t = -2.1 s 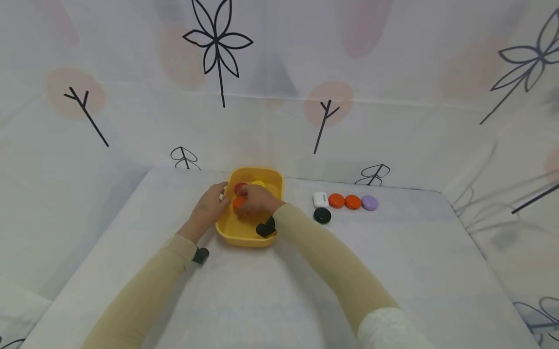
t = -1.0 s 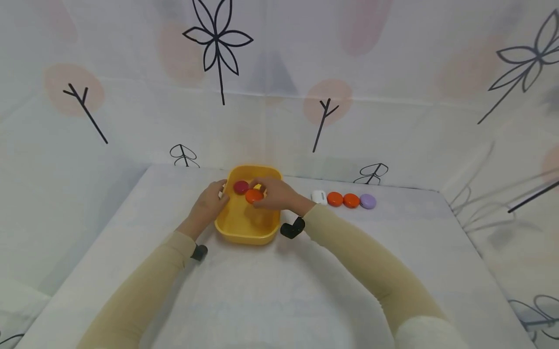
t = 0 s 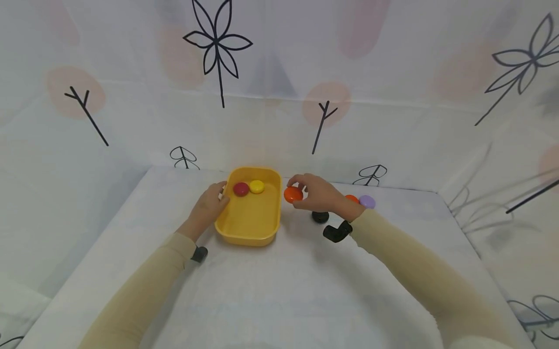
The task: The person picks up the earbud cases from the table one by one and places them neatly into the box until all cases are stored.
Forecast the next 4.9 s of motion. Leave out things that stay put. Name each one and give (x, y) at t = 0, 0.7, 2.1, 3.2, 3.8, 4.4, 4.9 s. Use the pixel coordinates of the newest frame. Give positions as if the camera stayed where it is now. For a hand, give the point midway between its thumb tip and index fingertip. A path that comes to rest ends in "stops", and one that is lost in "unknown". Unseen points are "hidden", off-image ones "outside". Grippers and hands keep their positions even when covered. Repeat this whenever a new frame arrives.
orange round earbud case: (293, 195) (322, 198) (337, 213) stops
right hand: (299, 197) (328, 200) (342, 213) (340, 205) (329, 198) (313, 190) (302, 181)

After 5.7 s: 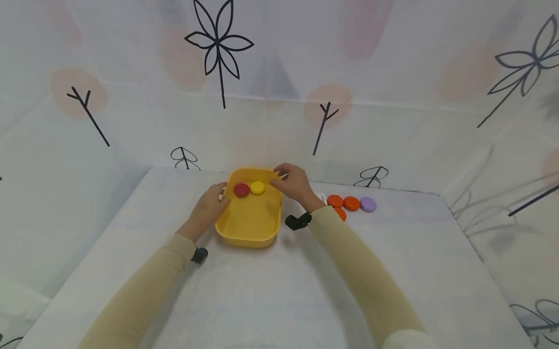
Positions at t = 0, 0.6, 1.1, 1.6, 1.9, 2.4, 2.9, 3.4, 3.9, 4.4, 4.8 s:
yellow round earbud case: (257, 188) (257, 188) (257, 188) (257, 188) (257, 188) (254, 185) (253, 185) (254, 185) (254, 185) (254, 179) (250, 177)
right hand: (280, 177) (264, 176) (259, 180) (259, 183) (259, 185) (260, 185) (262, 185) (262, 188) (261, 186) (259, 181) (256, 178)

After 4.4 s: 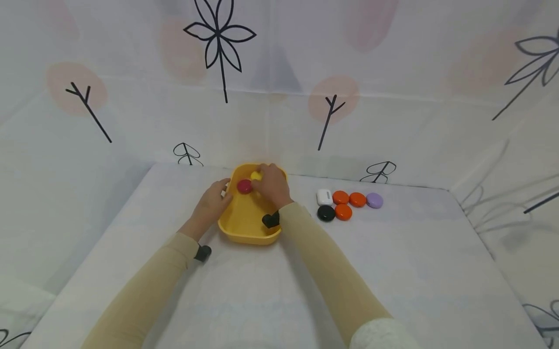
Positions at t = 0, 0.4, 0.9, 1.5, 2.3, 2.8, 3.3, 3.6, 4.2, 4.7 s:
yellow round earbud case: (257, 176) (253, 174) (254, 170) (266, 170) (293, 176) (309, 180) (325, 185) (334, 187) (354, 196) (359, 202)
right hand: (263, 177) (259, 175) (259, 172) (272, 172) (300, 178) (316, 181) (333, 187) (342, 189) (362, 197) (369, 204)

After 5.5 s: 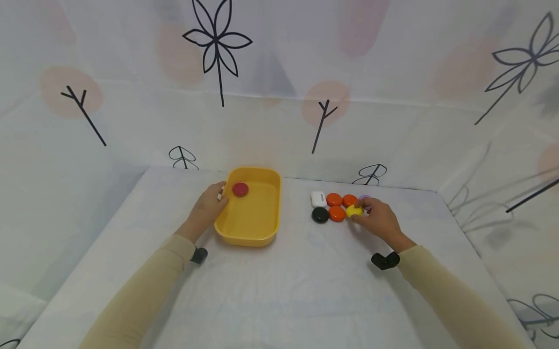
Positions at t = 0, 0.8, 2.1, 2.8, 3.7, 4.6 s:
right hand: (363, 213) (363, 216) (362, 204) (355, 198) (343, 190) (319, 182)

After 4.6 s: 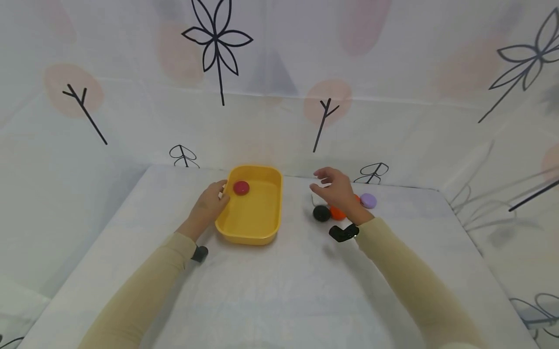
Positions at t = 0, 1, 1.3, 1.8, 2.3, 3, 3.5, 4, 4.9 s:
right hand: (320, 181) (284, 168) (271, 164) (256, 168) (247, 176) (243, 182) (244, 185) stops

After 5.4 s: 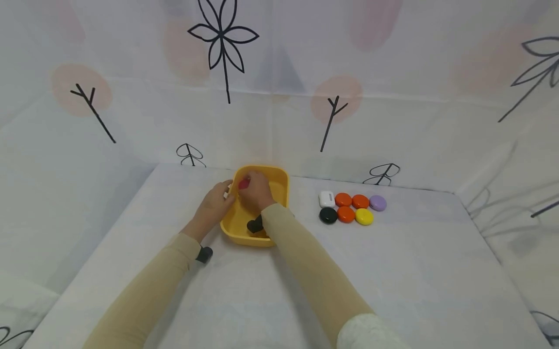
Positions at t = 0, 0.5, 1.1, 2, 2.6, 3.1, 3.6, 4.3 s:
magenta round earbud case: (244, 183) (247, 175) (257, 168) (277, 168) (310, 171) (338, 179) (370, 190) (385, 205)
right hand: (249, 185) (250, 178) (260, 169) (280, 169) (313, 171) (342, 179) (374, 190) (389, 205)

